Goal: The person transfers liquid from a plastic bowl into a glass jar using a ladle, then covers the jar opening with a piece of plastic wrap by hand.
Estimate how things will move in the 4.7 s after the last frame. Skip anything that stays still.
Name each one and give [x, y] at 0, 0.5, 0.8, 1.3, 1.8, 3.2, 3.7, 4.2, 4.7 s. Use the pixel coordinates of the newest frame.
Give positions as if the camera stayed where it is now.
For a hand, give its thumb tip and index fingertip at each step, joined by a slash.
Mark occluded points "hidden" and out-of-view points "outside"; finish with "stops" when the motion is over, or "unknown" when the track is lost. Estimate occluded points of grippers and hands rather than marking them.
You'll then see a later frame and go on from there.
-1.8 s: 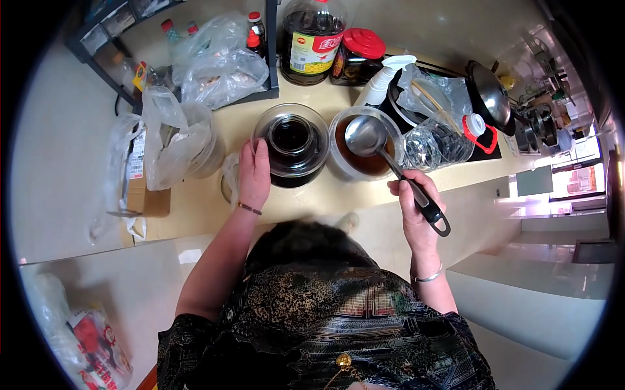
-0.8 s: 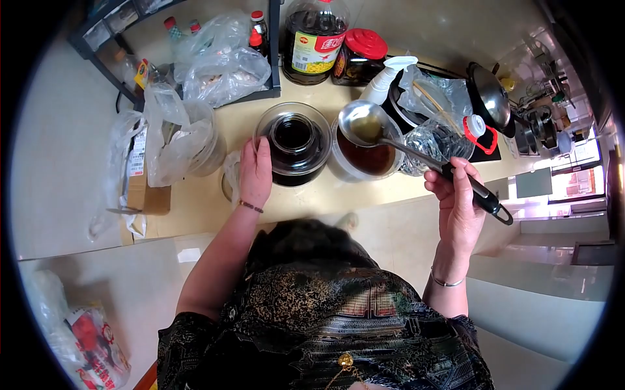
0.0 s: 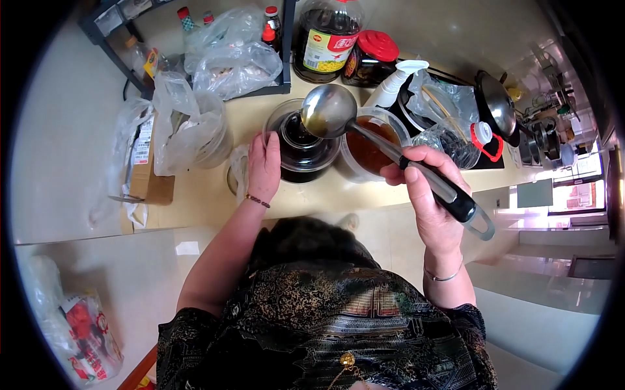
steel ladle with black handle: [379, 142] [352, 163] [411, 145] [402, 162] [399, 165] [378, 139] [362, 150] [357, 155] [412, 170]
right hand: [405, 172]/[406, 153] [357, 221]/[364, 202] [446, 176]/[444, 162] [406, 184]/[412, 174] [422, 181]/[421, 172] [407, 161]/[406, 142] [369, 198]/[375, 179] [377, 216]/[383, 194] [409, 209]/[415, 199]

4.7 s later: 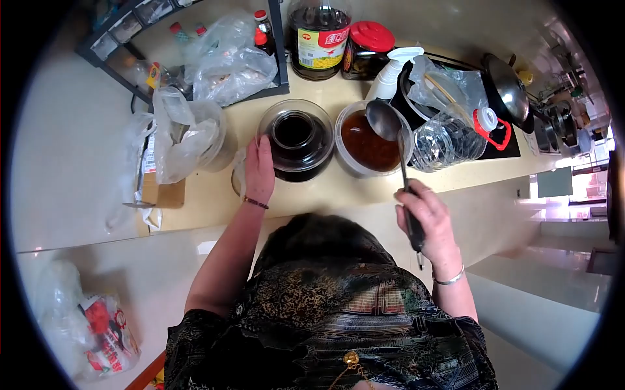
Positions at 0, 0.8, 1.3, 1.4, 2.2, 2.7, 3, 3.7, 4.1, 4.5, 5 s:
steel ladle with black handle: [402, 164] [429, 164] [441, 166] [439, 172] [447, 170] [446, 163] [444, 168] [442, 164] [447, 163] [447, 162] [486, 161]
left hand: [264, 138]/[268, 137] [339, 220]/[350, 209] unknown
right hand: [402, 206]/[405, 196] [426, 219]/[425, 208] [431, 215]/[435, 209] [429, 214]/[433, 206] [435, 217]/[438, 210] [432, 218]/[438, 210] [432, 220]/[438, 209] [431, 214]/[436, 205] [433, 208]/[439, 203] [432, 210]/[439, 206] [486, 181]/[485, 171]

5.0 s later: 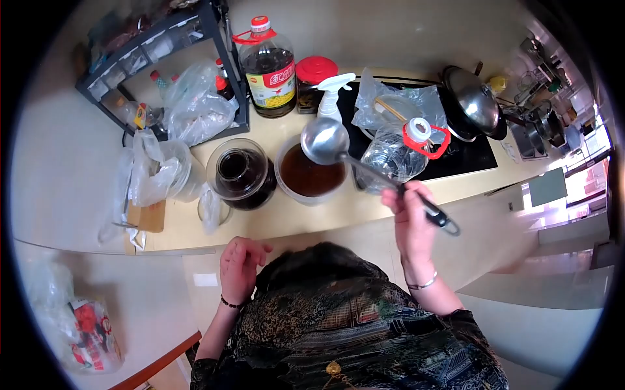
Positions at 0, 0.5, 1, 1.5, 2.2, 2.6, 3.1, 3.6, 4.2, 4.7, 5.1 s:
steel ladle with black handle: [369, 171] [434, 117] [402, 109] [398, 105] stops
piece of clear plastic wrap: [210, 207] [210, 207] [210, 207] [208, 200] [221, 221] [244, 228] [234, 236] [239, 233] [215, 224] [218, 181] [226, 166]
left hand: [239, 244]/[252, 255] [255, 249]/[259, 247] [236, 241]/[233, 238] [218, 212]/[212, 209] [225, 234]/[230, 222] [231, 238]/[237, 229] [225, 236]/[231, 215] [226, 231]/[232, 216] [200, 208]/[213, 205] [211, 173]/[214, 171] [213, 152]/[210, 150]
right hand: [409, 193]/[407, 183] [461, 124]/[457, 120] [443, 131]/[430, 131] [444, 146]/[435, 143] [281, 215]/[276, 216] [270, 204]/[264, 210] [265, 207]/[257, 219] [263, 205]/[253, 205] [251, 205]/[243, 206] [248, 165]/[247, 165] [247, 142]/[254, 142]

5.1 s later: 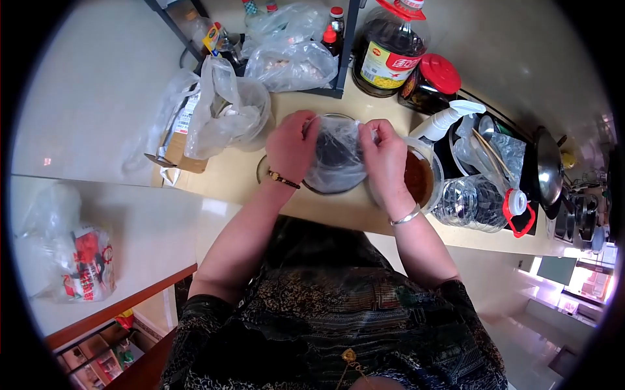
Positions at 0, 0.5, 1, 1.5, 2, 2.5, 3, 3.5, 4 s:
left hand: [314, 122]/[311, 118] [317, 127]/[316, 122] [318, 128]/[320, 121] [317, 129]/[319, 123] [314, 127]/[317, 120] [300, 165]/[301, 154] [304, 158]/[303, 151] [306, 157]/[304, 152] [298, 155]/[295, 154]
right hand: [362, 129]/[368, 132] [363, 132]/[365, 131] [354, 134]/[352, 125] [358, 134]/[357, 127] [355, 149]/[358, 135] [345, 182]/[354, 161] [346, 182]/[347, 174] [346, 185]/[347, 178] [351, 186]/[350, 179]

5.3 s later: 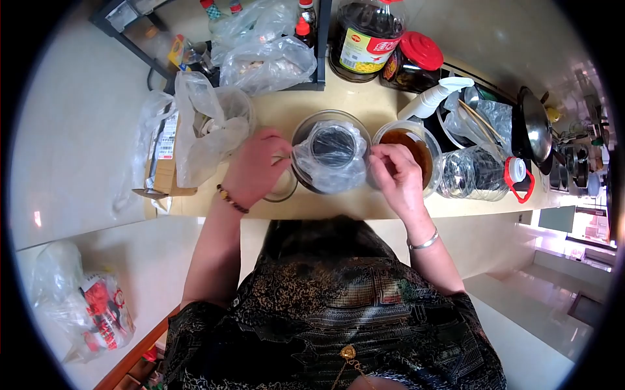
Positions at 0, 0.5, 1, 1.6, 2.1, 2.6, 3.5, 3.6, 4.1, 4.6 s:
left hand: [292, 163]/[289, 154] [318, 174]/[318, 168] [314, 189]/[315, 180] [312, 167]/[308, 157] [305, 169]/[303, 147] [308, 165]/[309, 119] [300, 153]/[309, 102] [297, 161]/[306, 109] [307, 160]/[317, 114] [298, 152]/[318, 113]
right hand: [369, 165]/[373, 155] [358, 167]/[361, 161] [362, 186]/[364, 176] [363, 160]/[368, 155] [364, 163]/[371, 138] [369, 145]/[360, 132] [360, 126]/[341, 105] [369, 137]/[357, 114] [361, 158]/[345, 122] [358, 144]/[336, 118]

